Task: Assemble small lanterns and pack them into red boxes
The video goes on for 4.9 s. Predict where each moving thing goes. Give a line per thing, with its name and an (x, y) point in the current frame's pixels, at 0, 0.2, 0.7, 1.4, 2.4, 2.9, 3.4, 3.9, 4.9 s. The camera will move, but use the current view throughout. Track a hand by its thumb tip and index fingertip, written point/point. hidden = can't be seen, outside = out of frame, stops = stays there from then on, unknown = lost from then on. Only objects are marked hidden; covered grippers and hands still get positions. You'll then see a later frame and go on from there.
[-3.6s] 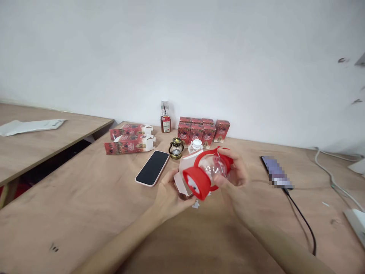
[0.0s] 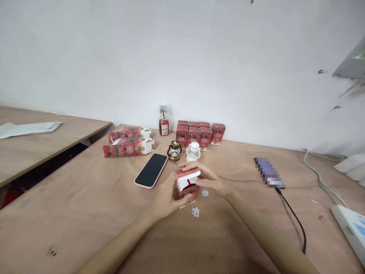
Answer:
red printed cardboard box: (187, 186) (186, 187) (188, 184) (211, 167) (216, 140) stops
white lantern: (193, 151) (193, 151) (193, 151) (193, 151) (193, 151) (193, 151) (193, 151) (201, 153) (231, 176)
left hand: (189, 194)/(187, 175) (189, 193)/(186, 175) (190, 196)/(180, 172) (189, 200)/(183, 173) (176, 182)/(177, 168) (185, 200)/(188, 187) (184, 195)/(185, 176) (187, 178)/(188, 168) (181, 188)/(182, 188)
right hand: (195, 182)/(184, 171) (194, 181)/(183, 177) (194, 182)/(183, 177) (213, 177)/(217, 149) (213, 144)/(211, 137) (214, 170)/(218, 163) (185, 192)/(190, 173) (194, 152)/(192, 144) (229, 179)/(211, 173)

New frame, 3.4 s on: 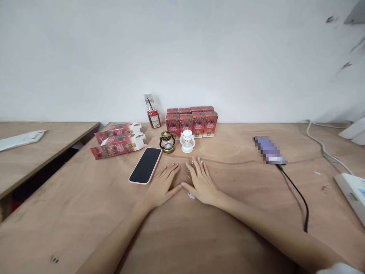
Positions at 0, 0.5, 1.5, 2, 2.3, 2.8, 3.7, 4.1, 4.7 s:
white lantern: (187, 141) (185, 144) (218, 163) (200, 173) (192, 175) (189, 177) (187, 174) (190, 170) (190, 171)
silver button battery: hidden hidden hidden hidden (175, 176) (186, 179) (184, 176) (187, 174) (187, 175)
left hand: (181, 186)/(181, 167) (183, 169)/(184, 159) (178, 180)/(178, 180) (176, 173)/(174, 176) (174, 177)/(176, 178) (182, 183)/(186, 181) (178, 182)/(187, 179) (172, 173)/(173, 170) (168, 175)/(169, 176)
right hand: (182, 183)/(186, 163) (187, 141)/(184, 133) (225, 164)/(207, 160) (197, 156)/(194, 162) (197, 158)/(192, 162) (196, 160)/(191, 163) (194, 159)/(195, 162) (196, 157)/(196, 161) (196, 156)/(196, 161)

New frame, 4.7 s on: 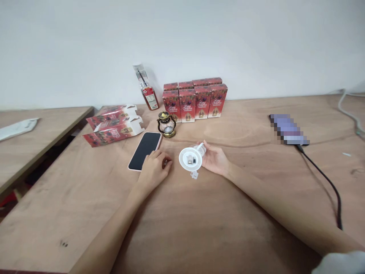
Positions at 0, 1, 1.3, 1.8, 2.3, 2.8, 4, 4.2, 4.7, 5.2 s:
silver button battery: hidden (164, 165) (162, 164) (167, 156) (185, 165) (188, 164) hidden hidden hidden hidden
silver button battery: hidden hidden hidden hidden hidden hidden (186, 164) (186, 165) (189, 161) (188, 157)
left hand: (169, 161)/(170, 162) (163, 161)/(161, 165) (160, 162)/(160, 165) (166, 157)/(165, 158) (181, 166)/(181, 167) (170, 160)/(172, 158) (178, 168)/(182, 166) (179, 166)/(184, 165) (179, 170)/(190, 163) (184, 168)/(191, 155)

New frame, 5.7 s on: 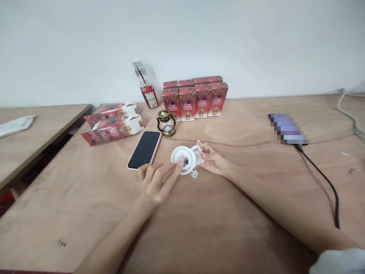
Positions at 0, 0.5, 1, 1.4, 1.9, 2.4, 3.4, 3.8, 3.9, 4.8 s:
white lantern: (186, 159) (186, 159) (196, 150) (197, 149) (196, 149) (196, 148) (198, 148) (198, 148) (198, 148) (190, 160)
white plastic battery cover: (194, 174) (194, 174) (191, 172) (189, 171) (185, 170) (187, 172) (197, 147) (197, 148) (197, 148) (189, 161)
silver button battery: (183, 161) (184, 161) (195, 151) (196, 150) (194, 151) (195, 149) hidden hidden hidden hidden
left hand: (177, 168)/(185, 160) (178, 168)/(182, 163) (195, 176)/(198, 170) (190, 172)/(188, 172) (183, 171)/(185, 174) (186, 171)/(188, 173) (195, 154)/(198, 142) (193, 147)/(192, 148) (193, 145)/(192, 146) (191, 152)/(187, 154)
right hand: (201, 156)/(198, 151) (182, 177)/(188, 153) (188, 162)/(194, 145) (187, 163)/(194, 146) (188, 163)/(194, 145) (187, 163)/(193, 145) (188, 163)/(193, 144) (188, 163)/(193, 144) (188, 163)/(193, 144) (186, 167)/(190, 152)

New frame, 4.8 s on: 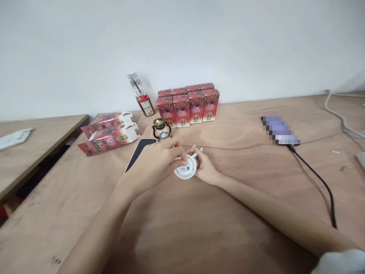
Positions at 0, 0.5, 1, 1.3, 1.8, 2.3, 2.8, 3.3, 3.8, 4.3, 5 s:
white lantern: (186, 166) (186, 172) (190, 160) (191, 155) (188, 165) (184, 159) (182, 159) (220, 129) (208, 136) stops
white plastic battery cover: (184, 167) (184, 175) (189, 161) (189, 154) hidden hidden hidden hidden hidden hidden hidden
left hand: (185, 158)/(182, 160) (189, 173)/(188, 166) (191, 154)/(191, 153) (196, 156)/(198, 144) (189, 167)/(196, 156) (171, 155)/(177, 148) (173, 154)/(179, 147) (191, 156)/(195, 156) (200, 163)/(200, 162) (195, 148)/(191, 150) (190, 151)/(190, 153)
right hand: (182, 173)/(186, 158) (187, 175)/(185, 164) (184, 173)/(191, 157) (186, 167)/(194, 151) (184, 173)/(190, 156) (183, 172)/(187, 154) (177, 178)/(185, 153) (213, 134)/(217, 135) (216, 133)/(208, 139) (214, 134)/(207, 139) (211, 134)/(206, 141)

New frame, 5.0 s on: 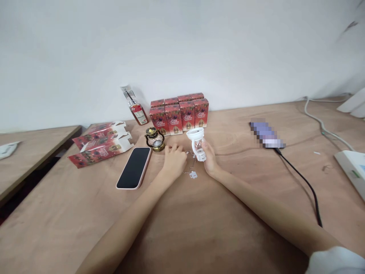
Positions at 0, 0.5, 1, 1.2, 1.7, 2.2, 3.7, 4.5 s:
white lantern: (197, 145) (197, 144) (197, 144) (197, 144) (197, 145) (197, 144) (187, 155) (186, 155)
small white plastic tab: (187, 153) (186, 158) (184, 163) (185, 163) hidden hidden (180, 156) (181, 154)
left hand: (183, 158)/(184, 160) (183, 160)/(185, 163) (182, 159)/(184, 162) (184, 161)/(185, 163) (182, 161)/(183, 163) (182, 163)/(180, 161) (184, 155)/(181, 158) (181, 151)/(181, 155)
right hand: (202, 142)/(198, 148) (202, 142)/(198, 148) (202, 142)/(198, 148) (202, 143)/(198, 148) (202, 142)/(198, 148) (201, 142)/(198, 148) (186, 166)/(190, 151) (186, 166)/(190, 151)

